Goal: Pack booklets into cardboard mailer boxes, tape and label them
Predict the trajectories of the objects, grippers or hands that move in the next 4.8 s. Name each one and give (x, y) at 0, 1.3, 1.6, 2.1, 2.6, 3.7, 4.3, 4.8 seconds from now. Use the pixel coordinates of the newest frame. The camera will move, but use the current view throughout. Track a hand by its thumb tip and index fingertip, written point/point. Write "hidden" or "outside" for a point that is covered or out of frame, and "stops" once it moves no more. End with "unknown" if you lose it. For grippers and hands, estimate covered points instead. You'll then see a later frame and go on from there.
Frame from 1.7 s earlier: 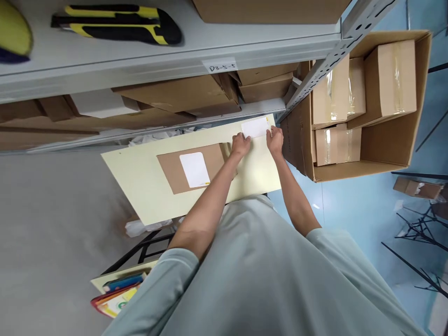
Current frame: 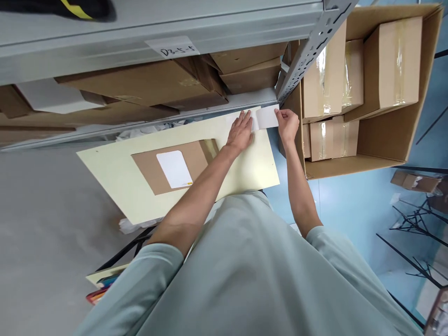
white adhesive label with yellow mark: (267, 118) (224, 152) (188, 185) (67, 270) outside (2, 301) (7, 303) (27, 291)
left hand: (260, 132)/(256, 121) (215, 173)/(219, 174) (178, 199)/(188, 196) (39, 334)/(80, 287) outside (42, 313)/(46, 307) (38, 321)/(42, 314) (33, 234)/(32, 237)
right hand: (276, 105)/(273, 111) (215, 180)/(218, 172) (193, 207)/(194, 175) (47, 305)/(85, 224) outside outside/(74, 283) (20, 317)/(68, 291) (39, 300)/(64, 292)

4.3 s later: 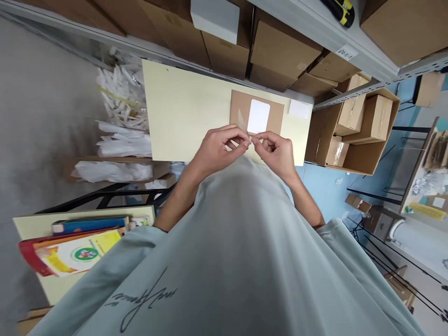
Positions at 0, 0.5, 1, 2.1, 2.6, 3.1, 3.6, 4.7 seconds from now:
white adhesive label with yellow mark: (244, 126) (223, 133) (225, 132) (262, 122) (270, 122) (265, 115) (260, 117) (258, 118)
label backing paper: hidden (165, 115) (7, 40) hidden hidden hidden hidden hidden
left hand: (251, 146)/(247, 145) (132, 110)/(133, 111) (100, 50)/(90, 48) (255, 117)/(247, 124) (266, 116)/(255, 118) (259, 112)/(252, 113) (254, 115)/(249, 115) (249, 116)/(248, 117)
right hand: (246, 138)/(251, 143) (242, 138)/(247, 143) (233, 132)/(239, 140) (271, 130)/(270, 136) (277, 124)/(278, 131) (268, 116)/(273, 121) (263, 118)/(267, 123) (264, 118)/(267, 123)

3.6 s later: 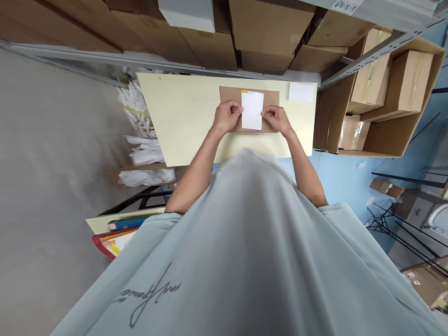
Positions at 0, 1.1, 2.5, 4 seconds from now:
small brown cardboard mailer box: (250, 110) (250, 110) (251, 111) (244, 123)
left hand: (245, 109)/(240, 109) (241, 110)/(241, 112) (243, 93)/(239, 103) (215, 123)/(218, 122)
right hand: (255, 111)/(262, 115) (257, 110)/(262, 115) (258, 99)/(264, 105) (270, 125)/(270, 121)

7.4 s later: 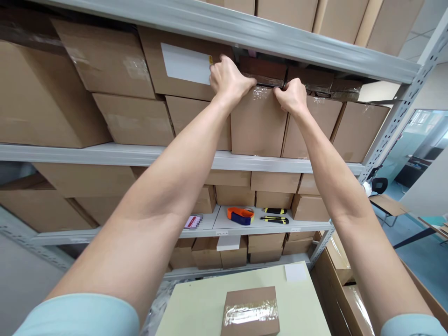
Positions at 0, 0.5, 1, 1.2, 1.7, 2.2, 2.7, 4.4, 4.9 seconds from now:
small brown cardboard mailer box: (251, 312) (251, 312) (251, 312) (251, 312) (256, 305) (257, 324) (262, 321) (416, 295) (418, 295)
left hand: (256, 90)/(232, 68) (256, 90)/(230, 65) (218, 215)/(213, 202) (242, 323)/(225, 312) (241, 318)/(238, 314) (234, 335)/outside outside (405, 281)/(397, 268) unknown

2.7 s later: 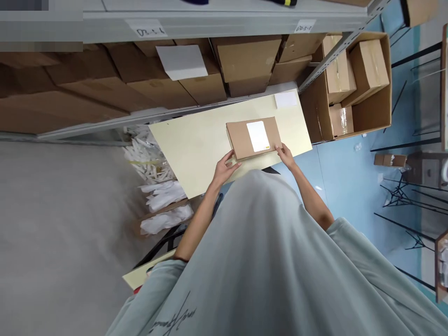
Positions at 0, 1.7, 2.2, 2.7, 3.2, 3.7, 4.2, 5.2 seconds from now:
small brown cardboard mailer box: (254, 138) (371, 113) (368, 113) (365, 114) (359, 116) stops
left hand: (244, 160)/(235, 149) (379, 103)/(380, 93) unknown
right hand: (275, 142)/(275, 143) (390, 125)/(376, 126) unknown

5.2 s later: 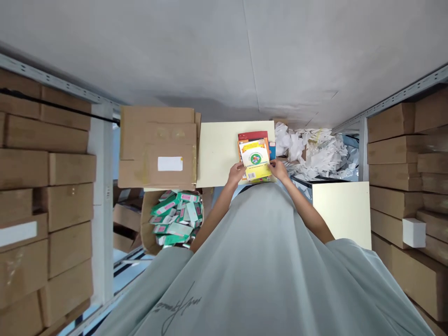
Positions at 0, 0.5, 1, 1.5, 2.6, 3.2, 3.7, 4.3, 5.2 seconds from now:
yellow and white illustrated booklet: (255, 160) (259, 166) (306, 193) (375, 252) (399, 250) (406, 256) (425, 290) (387, 238) (398, 252)
left hand: (247, 167)/(245, 165) (253, 178)/(250, 176) (307, 195)/(302, 194) (409, 281)/(387, 260) (420, 245)/(412, 233) (436, 274)/(425, 264) (435, 310)/(433, 308) (409, 255)/(387, 251) (410, 251)/(405, 244)
right hand: (266, 165)/(267, 164) (271, 172)/(271, 172) (324, 223)/(319, 220) (385, 277)/(370, 265) (442, 286)/(416, 266) (429, 273)/(408, 259) unknown

